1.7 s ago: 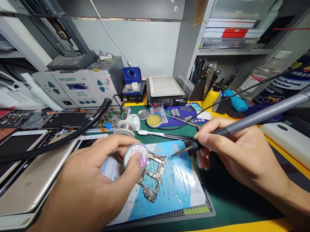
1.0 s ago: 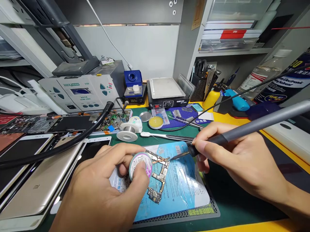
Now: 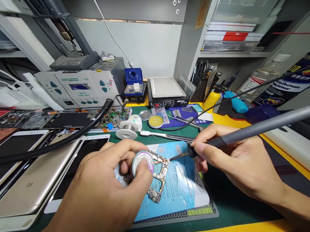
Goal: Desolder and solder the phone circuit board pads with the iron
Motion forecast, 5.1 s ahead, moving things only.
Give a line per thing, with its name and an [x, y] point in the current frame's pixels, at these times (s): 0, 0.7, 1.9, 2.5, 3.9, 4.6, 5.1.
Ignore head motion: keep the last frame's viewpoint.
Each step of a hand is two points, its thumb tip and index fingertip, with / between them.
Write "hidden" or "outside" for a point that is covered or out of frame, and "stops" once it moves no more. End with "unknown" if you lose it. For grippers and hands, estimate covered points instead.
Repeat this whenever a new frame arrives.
grey soldering iron: [235, 137] [235, 139] [232, 128] [249, 118] [268, 111] [255, 113] [248, 113]
round desoldering wick spool: [142, 166] [144, 165] [116, 157] [143, 147] outside [122, 138] [128, 128]
phone circuit board: [156, 175] [156, 175] [156, 175] [156, 175] [144, 173] [142, 175] [142, 175]
left hand: [144, 154]/[147, 157] [144, 157]/[148, 157] [121, 149]/[116, 141] [154, 140]/[148, 137] [117, 219]/[142, 216] [133, 137]/[128, 134] [133, 124]/[131, 123]
right hand: [188, 148]/[199, 154] [190, 148]/[197, 156] [197, 129]/[202, 142] [209, 116]/[211, 124] [218, 108]/[229, 121] [210, 111]/[215, 129] [210, 111]/[212, 125]

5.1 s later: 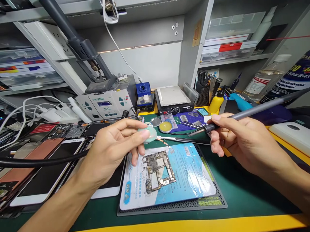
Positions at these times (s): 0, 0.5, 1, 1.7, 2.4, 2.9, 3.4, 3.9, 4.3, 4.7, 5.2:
grey soldering iron: [237, 117] [226, 122] [223, 124] [226, 123] [218, 126] [212, 123] [211, 131] [209, 132] stops
round desoldering wick spool: [147, 133] [136, 131] [133, 138] [140, 140] [146, 142] [147, 142] [148, 144] stops
left hand: [150, 130]/[148, 130] [142, 131]/[140, 134] [138, 140]/[137, 145] [145, 141]/[144, 141] [156, 140]/[151, 135] [157, 137]/[151, 134] [159, 139]/[151, 136] [158, 147]/[154, 135] [159, 137]/[154, 133] [158, 137]/[152, 136] [158, 138]/[152, 136]
right hand: [207, 117]/[212, 127] [205, 122]/[200, 126] [206, 126]/[203, 133] [202, 126]/[200, 130] [185, 135]/[192, 137] [185, 130]/[190, 135] [180, 138]/[188, 142] [184, 136]/[188, 142] [183, 139]/[189, 143] [180, 143]/[185, 143] [180, 142]/[184, 144]

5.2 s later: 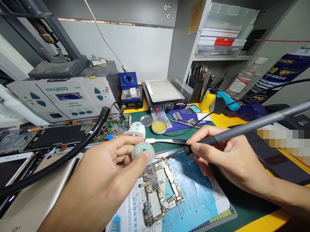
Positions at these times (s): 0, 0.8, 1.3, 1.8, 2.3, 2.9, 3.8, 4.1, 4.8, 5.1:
grey soldering iron: [224, 136] [222, 138] [218, 139] [217, 134] [219, 133] [219, 134] [221, 132] [221, 132] [221, 131] [223, 130]
left hand: [158, 146]/[146, 141] [156, 148]/[146, 144] [156, 148]/[149, 143] [154, 150]/[152, 145] [155, 149]/[149, 145] [154, 151]/[151, 145] [153, 147]/[151, 143] [154, 149]/[151, 147] [155, 146]/[152, 144] [156, 143]/[150, 141]
right hand: [187, 149]/[190, 149] [186, 145]/[190, 148] [187, 144]/[191, 147] [186, 142]/[189, 144] [186, 142]/[190, 145] [185, 142]/[189, 146] [185, 142]/[188, 146] [184, 142]/[188, 145] [185, 141]/[190, 146] [187, 140]/[190, 142]

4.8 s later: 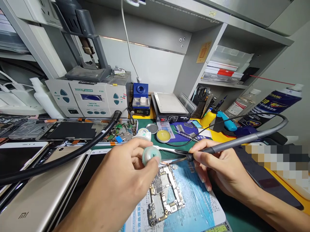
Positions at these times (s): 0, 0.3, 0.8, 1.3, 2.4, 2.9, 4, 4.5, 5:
grey soldering iron: [221, 147] [223, 145] [223, 146] [225, 147] [224, 150] [223, 152] [225, 146] [226, 144] [226, 154]
round desoldering wick spool: [152, 157] [152, 156] [151, 156] [151, 157] [150, 156] [150, 157] [150, 157] [152, 163] [154, 166]
left hand: [165, 152]/[159, 151] [166, 149]/[158, 148] [166, 149]/[153, 147] [167, 151]/[152, 147] [163, 151]/[148, 144] [160, 152]/[148, 145] [161, 151]/[149, 145] [163, 158]/[152, 151] [165, 164]/[156, 154]
right hand: [190, 152]/[192, 157] [191, 150]/[193, 154] [192, 150]/[195, 154] [191, 155]/[195, 156] [194, 158]/[197, 159] [192, 159]/[194, 160] [199, 149]/[201, 156] [201, 143]/[203, 152] [195, 166]/[200, 165]

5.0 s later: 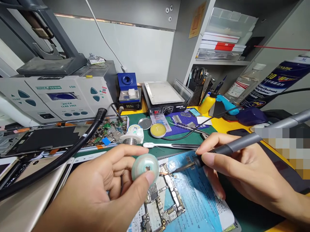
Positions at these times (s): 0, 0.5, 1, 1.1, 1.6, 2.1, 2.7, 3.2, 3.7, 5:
grey soldering iron: [232, 147] [232, 153] [230, 149] [230, 148] [230, 149] [231, 151] [228, 143] [222, 142] stops
left hand: [158, 167]/[148, 154] [155, 166]/[145, 154] [156, 164]/[144, 154] [155, 162]/[142, 155] stops
right hand: [195, 165]/[200, 162] [189, 165]/[200, 165] [192, 161]/[199, 164] [192, 159]/[199, 163] [195, 157]/[197, 163] [194, 160]/[198, 165] [196, 155]/[191, 152] [195, 156]/[195, 158] [195, 155]/[193, 157] [194, 153]/[195, 158]

